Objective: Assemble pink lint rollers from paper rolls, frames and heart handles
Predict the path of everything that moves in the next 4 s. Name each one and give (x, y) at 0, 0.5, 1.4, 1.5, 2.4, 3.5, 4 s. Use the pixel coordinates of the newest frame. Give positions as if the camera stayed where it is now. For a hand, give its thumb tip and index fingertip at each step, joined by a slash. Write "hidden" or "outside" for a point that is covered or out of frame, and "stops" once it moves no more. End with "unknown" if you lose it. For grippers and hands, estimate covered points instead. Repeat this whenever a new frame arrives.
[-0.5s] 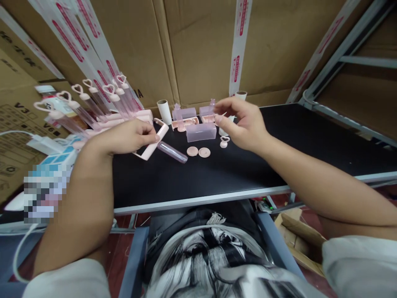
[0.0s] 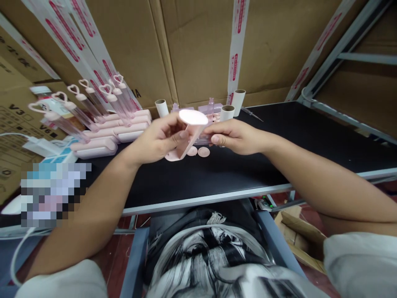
pink roller frame: (188, 137) (191, 139) (204, 137) (205, 141) (205, 141) (201, 143) (201, 143)
clear purple handle tube: (203, 137) (208, 137) (219, 149) (218, 146) (208, 123) (190, 134) (188, 134)
left hand: (194, 134)/(190, 132) (201, 143)/(195, 147) (196, 138)/(198, 138) (197, 139)/(198, 139) (198, 150)/(202, 136) (194, 131)/(190, 129) (193, 136)/(191, 129)
right hand: (210, 143)/(205, 146) (208, 141)/(202, 143) (223, 155)/(225, 148) unknown

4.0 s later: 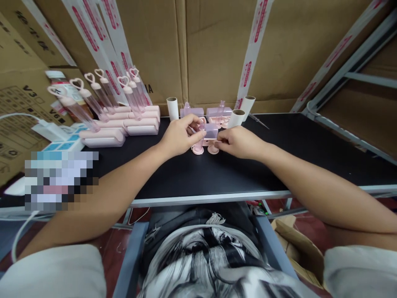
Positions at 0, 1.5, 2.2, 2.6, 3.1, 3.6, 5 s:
clear purple handle tube: (199, 132) (199, 137) (199, 137) (199, 137) (199, 137) (199, 137) (198, 124)
left hand: (204, 134)/(202, 128) (198, 155)/(193, 138) (199, 153)/(192, 137) (185, 144)/(177, 138) (184, 147)/(179, 143) (183, 142)/(178, 141) (196, 112)/(186, 115)
right hand: (216, 145)/(223, 149) (214, 145)/(217, 141) (214, 151)/(213, 139) (219, 132)/(226, 133) (239, 106)/(246, 115) (218, 137)/(217, 138) (219, 129)/(228, 130)

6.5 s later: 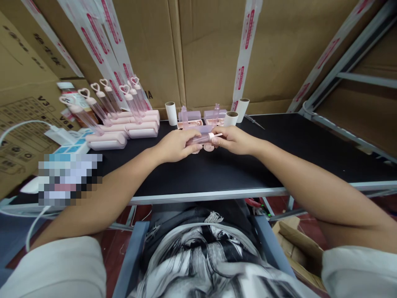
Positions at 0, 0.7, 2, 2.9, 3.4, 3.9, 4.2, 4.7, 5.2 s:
white paper roll: (231, 120) (231, 120) (231, 120) (231, 117) (196, 118) (187, 119) (186, 118) (184, 115) (182, 111)
clear purple handle tube: (198, 139) (197, 144) (176, 123) (166, 151) stops
pink heart cap: (215, 136) (213, 144) (163, 149) (162, 164) stops
pink end disc: (208, 147) (208, 147) (208, 147) (208, 147) (208, 147) (208, 151) (208, 151) (208, 156) (212, 143)
left hand: (201, 147)/(200, 140) (200, 152)/(203, 147) (188, 118)/(185, 125) (183, 135)/(167, 140) (192, 119)/(186, 115) (181, 107)/(175, 113) (177, 103)/(175, 111) (170, 97)/(171, 112) (161, 92)/(170, 110)
right hand: (210, 142)/(213, 143) (210, 149)/(212, 150) (208, 145)/(208, 145) (230, 111)/(234, 113) (217, 124)/(217, 118) (209, 151)/(206, 148) (208, 155)/(204, 147) (208, 158)/(199, 155) (208, 153)/(206, 152)

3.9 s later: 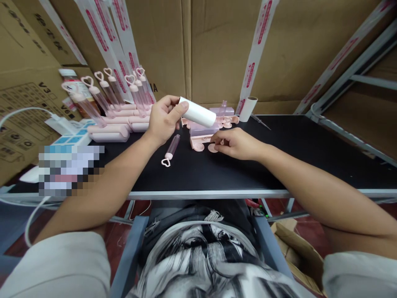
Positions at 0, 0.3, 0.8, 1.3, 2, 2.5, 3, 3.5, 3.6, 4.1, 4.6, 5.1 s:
white paper roll: (197, 113) (197, 111) (194, 109) (191, 105) (204, 112) (207, 115) (210, 119) (219, 110) (231, 101) (229, 104) (224, 110) (212, 123)
pink end disc: (199, 147) (199, 147) (199, 147) (199, 147) (199, 147) (199, 147) (199, 147) (199, 147) (199, 147) (195, 132) (191, 117) (190, 115)
pink end disc: (213, 148) (213, 149) (213, 154) (218, 140) (228, 115) (227, 117) (230, 125) (236, 118) (246, 109) (244, 112) (243, 115) (230, 130)
left hand: (189, 100)/(182, 107) (186, 96)/(182, 105) (178, 89)/(178, 106) (169, 83)/(176, 104) (190, 97)/(189, 113) (196, 104)/(193, 115) (197, 102)/(196, 118) (198, 114)/(195, 119) (202, 129)/(200, 129) (206, 146)/(205, 149) (195, 110)/(188, 110) (191, 109)/(186, 114)
right hand: (214, 149)/(210, 146) (212, 153)/(208, 145) (212, 155)/(203, 152) (213, 150)/(210, 149) (232, 115)/(229, 111) (223, 125)/(226, 114) (225, 129)/(225, 121) (237, 115)/(221, 107) (245, 106)/(231, 95) (244, 115)/(238, 102) (243, 117)/(236, 107) (231, 134)/(224, 127)

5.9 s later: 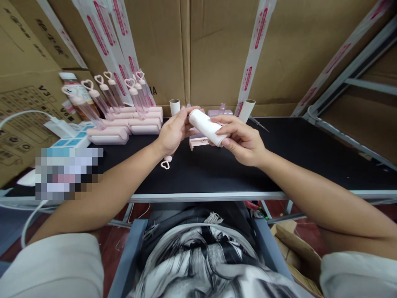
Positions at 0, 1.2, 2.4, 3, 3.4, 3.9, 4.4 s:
white paper roll: (207, 127) (230, 129) (252, 117) (226, 132) (223, 134) (220, 136) (225, 138)
pink roller frame: (201, 142) (201, 142) (197, 118) (199, 122) (203, 124) (204, 123) (207, 137)
pink end disc: (193, 113) hidden (225, 133) (206, 149) (205, 151) hidden hidden
pink end disc: (223, 140) (238, 136) (277, 103) hidden hidden hidden (225, 137)
left hand: (186, 102)/(200, 110) (195, 131)/(197, 129) (202, 120)/(195, 121) (203, 120)/(205, 124) (201, 118)/(201, 127) (205, 120)/(205, 121) (224, 151)/(205, 138)
right hand: (222, 147)/(215, 137) (233, 142)/(220, 113) (284, 94)/(233, 110) (239, 109)/(209, 129) (238, 109)/(204, 133) (237, 112)/(201, 133) (221, 142)/(211, 141)

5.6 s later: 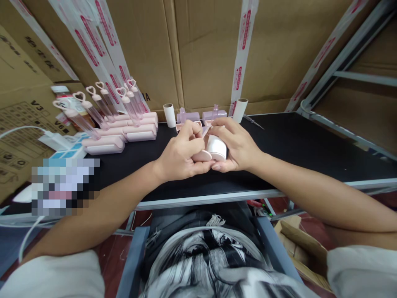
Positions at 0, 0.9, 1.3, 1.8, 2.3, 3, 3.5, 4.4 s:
white paper roll: (216, 147) (213, 145) (214, 142) (210, 131) (209, 130) (234, 114) (229, 118) (225, 124)
pink roller frame: (203, 151) (199, 146) (200, 146) (193, 132) (191, 129) (220, 111) (217, 119) (213, 128)
clear purple handle tube: hidden hidden hidden hidden hidden (170, 150) (195, 132) (201, 135)
left hand: (215, 165)/(195, 159) (205, 156)/(197, 148) (209, 158)/(199, 147) (205, 147)/(198, 125) (202, 139)/(196, 119) (178, 150)/(164, 152) (202, 140)/(201, 136) (203, 145)/(201, 143)
right hand: (213, 174)/(206, 138) (206, 165)/(208, 137) (208, 163)/(209, 132) (206, 141)/(209, 124) (208, 142)/(208, 124) (222, 120)/(218, 114) (224, 122)/(213, 120) (215, 136)/(214, 131)

